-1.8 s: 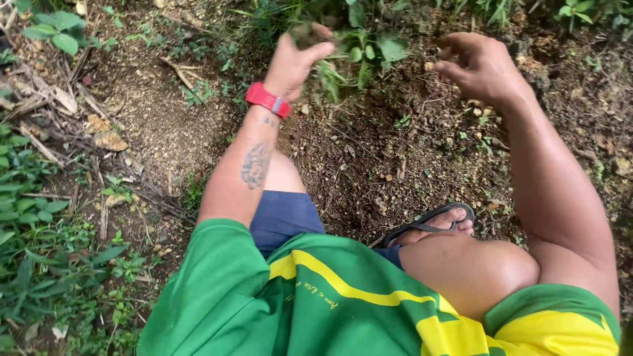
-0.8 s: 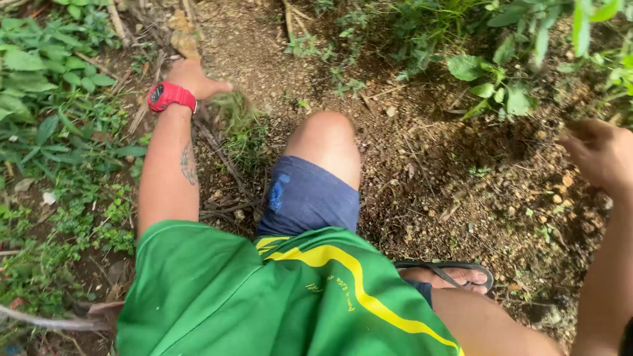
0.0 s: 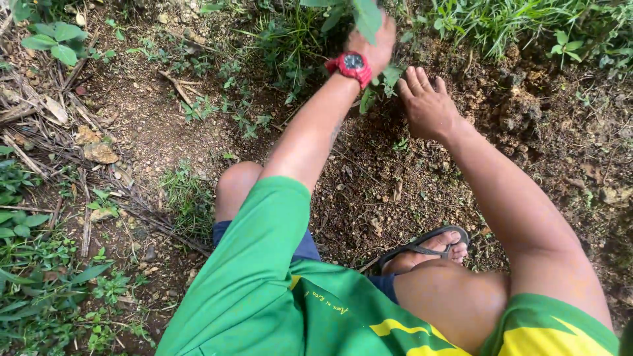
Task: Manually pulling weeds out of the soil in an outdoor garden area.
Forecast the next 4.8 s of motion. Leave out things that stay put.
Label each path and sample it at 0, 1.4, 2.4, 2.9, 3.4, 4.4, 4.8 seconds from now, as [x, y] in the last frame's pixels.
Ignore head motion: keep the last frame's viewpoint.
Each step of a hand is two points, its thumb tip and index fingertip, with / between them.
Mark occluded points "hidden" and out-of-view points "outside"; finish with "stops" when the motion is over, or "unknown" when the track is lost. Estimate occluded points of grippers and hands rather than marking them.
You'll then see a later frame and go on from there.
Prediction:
large bunch of broadleaf weeds: [366, 40] [281, 58] [288, 84] [221, 73] [272, 80] [138, 74] [287, 87]
left hand: [388, 25]/[384, 27] [347, 32]/[339, 38] [349, 69]/[344, 78] [307, 80]/[301, 84] [326, 65]/[323, 65] [236, 35]/[245, 33] [323, 59]/[344, 37]
right hand: [417, 108]/[401, 76] [444, 86]/[434, 49] [441, 91]/[432, 58] [435, 97]/[428, 60] [433, 92]/[420, 59] [433, 94]/[430, 56] [433, 94]/[434, 55]

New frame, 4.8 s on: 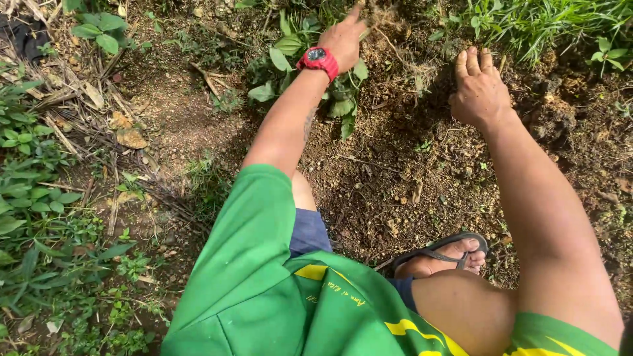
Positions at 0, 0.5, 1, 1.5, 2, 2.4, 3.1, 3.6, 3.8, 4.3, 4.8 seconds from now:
large bunch of broadleaf weeds: [307, 74] [283, 69] [286, 75] [295, 73] [290, 67] [296, 73] [303, 53] [305, 79] [299, 75] [327, 72] [291, 51]
left hand: [346, 46]/[370, 24] [332, 23]/[330, 22] [330, 37]/[330, 44] [352, 42]/[338, 43] [341, 40]/[334, 40] [331, 45]/[334, 54] [315, 4]/[304, 6] [315, 47]/[311, 40] [311, 50]/[312, 50] [330, 30]/[335, 22] [332, 15]/[329, 12]
right hand: [459, 91]/[465, 49] [455, 90]/[464, 49] [454, 92]/[463, 50] [457, 90]/[461, 51] [450, 94]/[462, 51] [447, 94]/[460, 52] [452, 91]/[465, 53] [449, 92]/[462, 52] [446, 93]/[461, 52] [454, 88]/[463, 53] [452, 90]/[466, 53]

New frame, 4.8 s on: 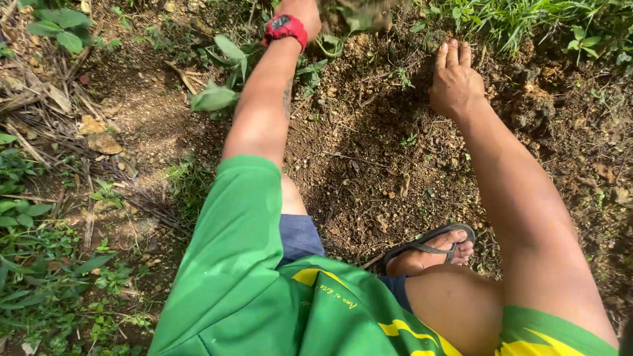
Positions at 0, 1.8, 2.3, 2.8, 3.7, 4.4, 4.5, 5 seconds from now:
large bunch of broadleaf weeds: [272, 54] hidden hidden [125, 294] stops
small bunch of leafy weeds: hidden hidden hidden hidden [323, 90] [320, 107] [325, 97] [267, 36]
right hand: [435, 82]/[445, 44] [423, 95]/[438, 54] [416, 106]/[427, 64] [412, 89]/[442, 55] [418, 109]/[413, 70] [414, 103]/[409, 67] [412, 102]/[407, 65] [426, 86]/[411, 61]

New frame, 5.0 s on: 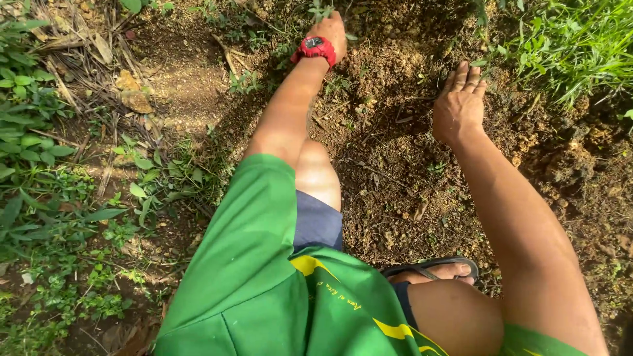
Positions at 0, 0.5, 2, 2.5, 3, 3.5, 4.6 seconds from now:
small bunch of leafy weeds: [324, 12] [344, 38] [373, 73] [370, 68] outside outside outside
left hand: [333, 37]/[331, 29] [335, 45]/[338, 47] [360, 71]/[359, 70] [376, 70]/[369, 78] [349, 0]/outside outside/[336, 3] outside
right hand: [462, 93]/[453, 66] [465, 88]/[452, 65] [424, 117]/[470, 58] [422, 103]/[468, 53] [415, 101]/[436, 53] [415, 104]/[435, 51] [398, 106]/[430, 48]

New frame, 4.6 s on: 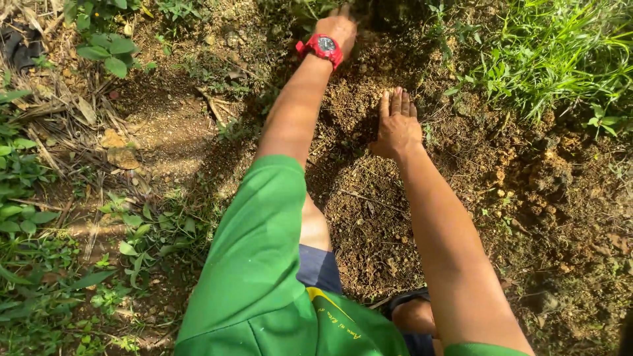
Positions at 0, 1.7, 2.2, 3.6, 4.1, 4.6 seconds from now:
small bunch of leafy weeds: [316, 12] hidden [256, 42] [261, 14] [255, 12] [251, 38]

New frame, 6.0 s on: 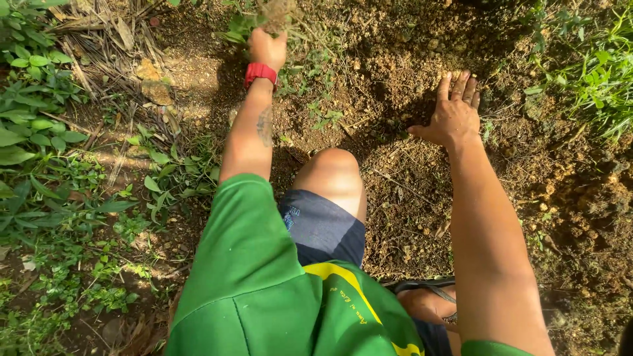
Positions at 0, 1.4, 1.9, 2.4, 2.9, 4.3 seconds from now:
small bunch of leafy weeds: [257, 22] [313, 37] [290, 75] [282, 87] [293, 96] [302, 112]
left hand: [282, 34]/[275, 31] [321, 13]/[310, 12] [333, 77]/[332, 76] [320, 76]/[314, 74] [328, 78]/[331, 79] [324, 88]/[317, 93]

